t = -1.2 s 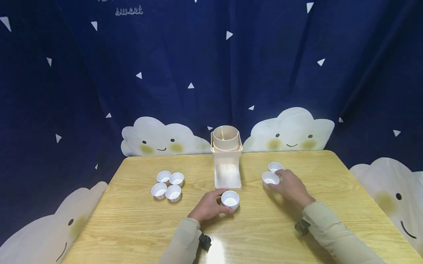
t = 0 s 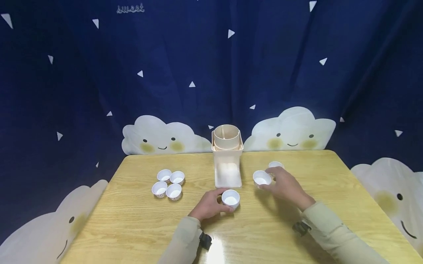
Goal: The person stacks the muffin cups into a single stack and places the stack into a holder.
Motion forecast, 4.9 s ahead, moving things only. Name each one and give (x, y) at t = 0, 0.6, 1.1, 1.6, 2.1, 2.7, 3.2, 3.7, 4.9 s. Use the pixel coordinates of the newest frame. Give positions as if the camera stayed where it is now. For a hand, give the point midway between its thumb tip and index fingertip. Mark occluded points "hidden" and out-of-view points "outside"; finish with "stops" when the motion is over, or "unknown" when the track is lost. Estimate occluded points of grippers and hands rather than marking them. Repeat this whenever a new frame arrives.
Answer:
white paper muffin cup: (262, 178) (252, 182) (248, 182) (242, 184) (236, 186) (234, 188) (233, 190) (232, 193) (231, 197)
right hand: (265, 179) (256, 184) (251, 183) (246, 185) (239, 187) (237, 189) (237, 191) (236, 193) (234, 195)

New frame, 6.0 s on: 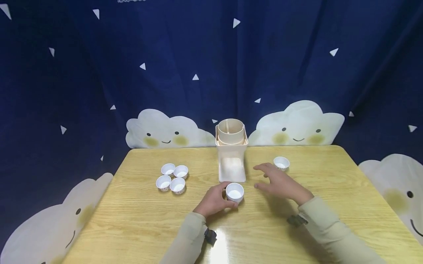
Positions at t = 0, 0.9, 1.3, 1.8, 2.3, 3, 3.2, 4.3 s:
white paper muffin cup: (282, 164) (282, 164) (282, 164) (281, 164) (281, 164) (280, 164) (278, 165) (264, 169)
right hand: (256, 176) (289, 160) (282, 161) (281, 164) (281, 164) (280, 165) (278, 165) (264, 168)

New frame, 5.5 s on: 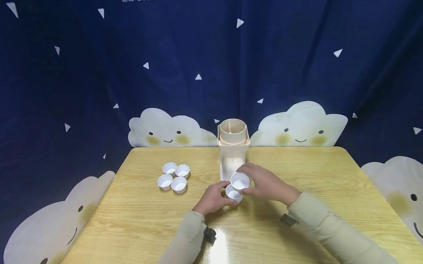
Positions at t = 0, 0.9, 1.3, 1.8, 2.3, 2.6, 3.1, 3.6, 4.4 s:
white paper muffin cup: (240, 182) (236, 189) (237, 188) (236, 189) (236, 190) stops
left hand: (238, 194) (238, 194) (238, 194) (238, 195) (234, 194) (225, 192) (228, 194) (213, 191) (176, 183)
right hand: (241, 183) (237, 189) (238, 188) (237, 189) (237, 190) (236, 190) (240, 188) (240, 192) (235, 192)

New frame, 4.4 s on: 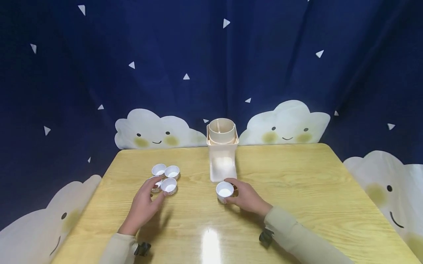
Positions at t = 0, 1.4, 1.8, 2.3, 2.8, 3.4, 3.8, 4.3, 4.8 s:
white paper muffin cup: (156, 185) (156, 185) (154, 183) (153, 183) (151, 184) (148, 181) (164, 177) (198, 178) (222, 186)
left hand: (166, 185) (157, 184) (157, 184) (154, 181) (153, 183) (150, 180) (166, 175) (200, 177) (223, 186)

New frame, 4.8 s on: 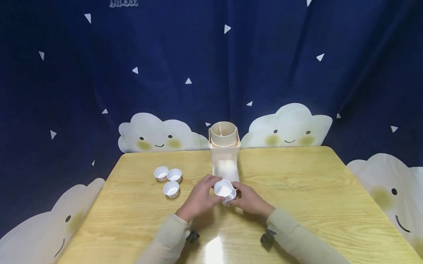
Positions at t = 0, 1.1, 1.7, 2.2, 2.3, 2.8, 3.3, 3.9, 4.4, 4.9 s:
left hand: (225, 189) (230, 192) (213, 189) (176, 186) (171, 187) (173, 186) (174, 187) (174, 188) (175, 190) (182, 188)

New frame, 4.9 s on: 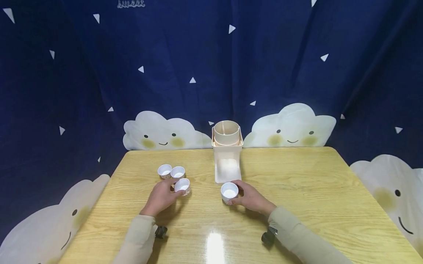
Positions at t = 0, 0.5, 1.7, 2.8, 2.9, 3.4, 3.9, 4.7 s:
white paper muffin cup: (182, 186) (190, 184) (229, 185) (229, 191) stops
left hand: (185, 186) (193, 186) (230, 185) (226, 186) (224, 186) (202, 175) (187, 171) (165, 171)

